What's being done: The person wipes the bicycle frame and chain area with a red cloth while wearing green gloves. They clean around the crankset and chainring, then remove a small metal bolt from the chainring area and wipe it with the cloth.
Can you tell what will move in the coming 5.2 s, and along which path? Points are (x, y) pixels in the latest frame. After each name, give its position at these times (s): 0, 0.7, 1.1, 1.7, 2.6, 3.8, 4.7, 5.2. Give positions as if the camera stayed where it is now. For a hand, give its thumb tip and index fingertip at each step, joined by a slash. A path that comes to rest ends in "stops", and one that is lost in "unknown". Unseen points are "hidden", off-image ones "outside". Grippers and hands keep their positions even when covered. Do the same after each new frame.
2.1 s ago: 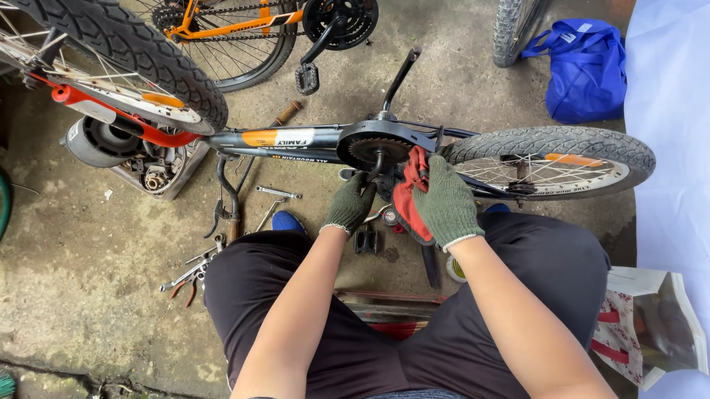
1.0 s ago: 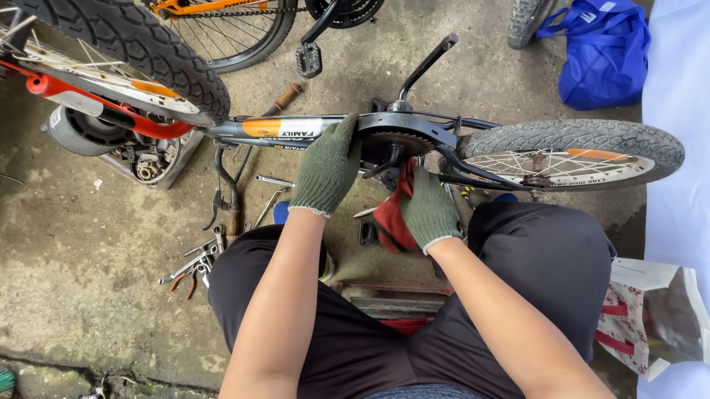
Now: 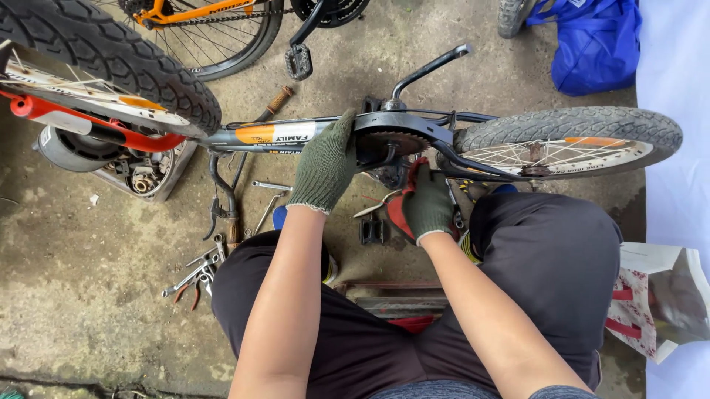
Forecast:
red cloth: (401, 206) (408, 213) (383, 173) (390, 168) (372, 212) (386, 176) (418, 197) (383, 194)
left hand: (349, 141)/(354, 109) (349, 142)/(352, 112) (367, 146)/(378, 107) (364, 146)/(377, 108) (373, 142)/(377, 109) (365, 145)/(373, 110) (371, 143)/(370, 111) (372, 149)/(370, 111)
right hand: (412, 194)/(423, 165) (409, 197)/(422, 173) (398, 163)/(412, 133) (413, 174)/(413, 150) (379, 198)/(386, 187) (406, 158)/(398, 151) (432, 187)/(428, 162) (402, 175)/(410, 165)

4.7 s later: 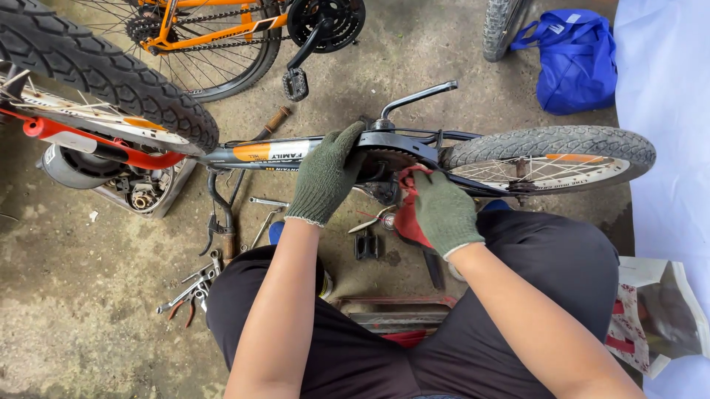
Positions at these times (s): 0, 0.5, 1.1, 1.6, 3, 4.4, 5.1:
red cloth: (408, 208) (374, 205) (371, 207) (370, 220) (365, 212) (376, 207) (377, 210)
right hand: (421, 199)/(418, 174) (392, 186)/(400, 177) (387, 176)/(395, 178) (391, 182)/(398, 189) (385, 187)/(379, 180) (396, 188)/(386, 174) (395, 191)/(387, 171)

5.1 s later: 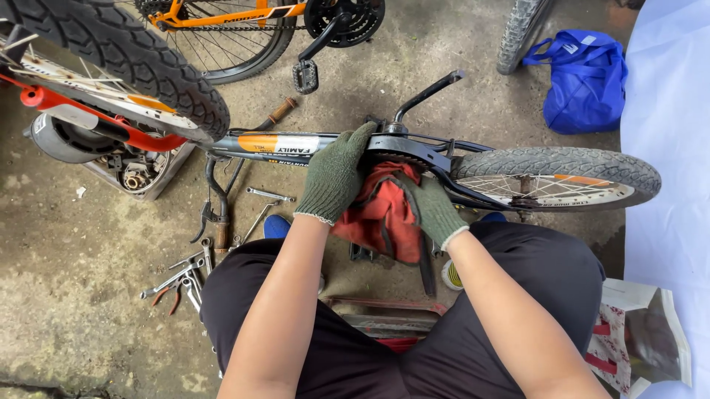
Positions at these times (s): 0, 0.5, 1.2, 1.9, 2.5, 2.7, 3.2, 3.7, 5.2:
red cloth: (382, 213) (375, 220) (394, 223) (396, 222) (376, 205) (354, 200) (397, 196) (365, 225) (386, 195)
black crankset with pedal-less crank arms: (392, 161) (391, 164) (389, 167) (385, 166) (399, 169) (399, 168) (398, 168) (398, 171) (403, 170)
left hand: (367, 158)/(372, 125) (373, 162)/(374, 127) (339, 182)/(328, 177) (337, 178)/(326, 171) (347, 172)/(331, 159) (345, 169)/(331, 156) (346, 168)/(332, 157) (346, 169)/(332, 158) (358, 172)/(354, 159)
right hand: (401, 196)/(394, 175) (379, 201)/(394, 215) (402, 215)/(406, 205) (405, 220)/(410, 212) (375, 196)/(376, 184) (379, 185)/(386, 180) (390, 211)/(407, 193) (374, 200)/(362, 199) (395, 205)/(397, 177)

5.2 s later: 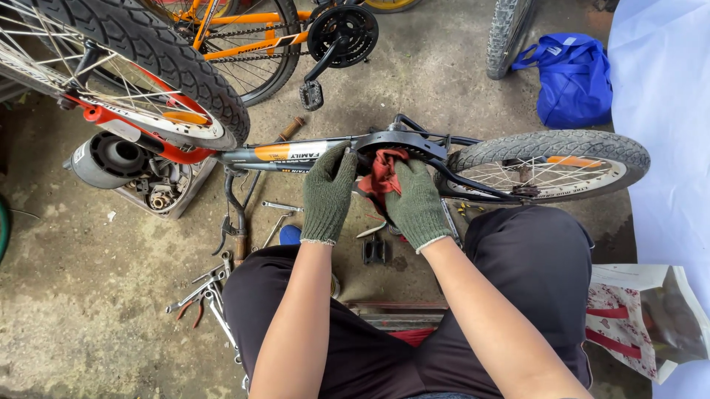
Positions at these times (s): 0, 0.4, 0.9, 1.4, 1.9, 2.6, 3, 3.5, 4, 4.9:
red cloth: (380, 177) (372, 173) (374, 170) (373, 169) (374, 167) (372, 164) (381, 173) (383, 170) (375, 165) (379, 179)
left hand: (352, 153)/(349, 143) (354, 154)/(353, 141) (359, 154)/(360, 140) (359, 154)/(362, 139) (361, 153)/(365, 139) (358, 152)/(361, 140) (363, 150)/(363, 141) (360, 151)/(363, 140) (361, 148)/(363, 138) (367, 153)/(372, 144)
right hand: (388, 186)/(389, 160) (376, 181)/(377, 153) (373, 174)/(381, 146) (372, 174)/(380, 147) (372, 170)/(381, 147) (372, 169)/(380, 143) (383, 176)/(389, 154) (384, 179)/(389, 147) (383, 177)/(383, 147) (385, 181)/(389, 166)

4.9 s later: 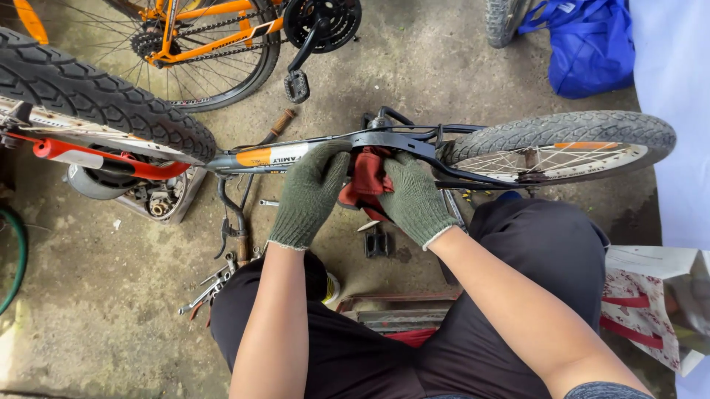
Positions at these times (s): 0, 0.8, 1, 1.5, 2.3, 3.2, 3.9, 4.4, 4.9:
red cloth: (366, 182) (385, 181) (362, 176) (374, 178) (431, 202) (396, 170) (399, 176) (405, 176) (407, 178)
right hand: (372, 183)/(376, 166) (378, 188)/(397, 160) (370, 191)/(370, 153) (384, 179)/(390, 154) (441, 189)/(447, 164) (391, 179)/(408, 152) (407, 181)/(418, 151) (412, 182)/(419, 149) (421, 182)/(413, 151)

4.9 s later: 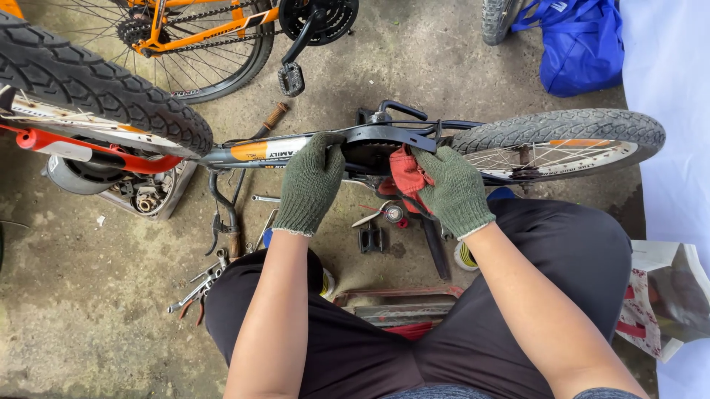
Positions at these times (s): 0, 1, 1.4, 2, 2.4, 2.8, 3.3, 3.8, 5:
red cloth: (407, 175) (397, 195) (396, 194) (397, 215) (393, 228) (424, 257) (431, 266) (380, 210) (394, 234)
left hand: (336, 149)/(341, 142) (341, 144)/(346, 138) (334, 147)/(340, 141) (336, 148)/(335, 136) (349, 150)/(350, 127) (338, 196)/(311, 170) (390, 210)/(396, 192) (351, 179)/(353, 168) (340, 159)/(336, 151)
right hand: (421, 180)/(413, 148) (415, 182)/(412, 155) (419, 168)/(428, 157) (405, 193)/(406, 199) (389, 218)/(394, 200) (406, 233)/(415, 230) (419, 245)/(423, 235) (405, 176)/(406, 165) (389, 214)/(393, 195)

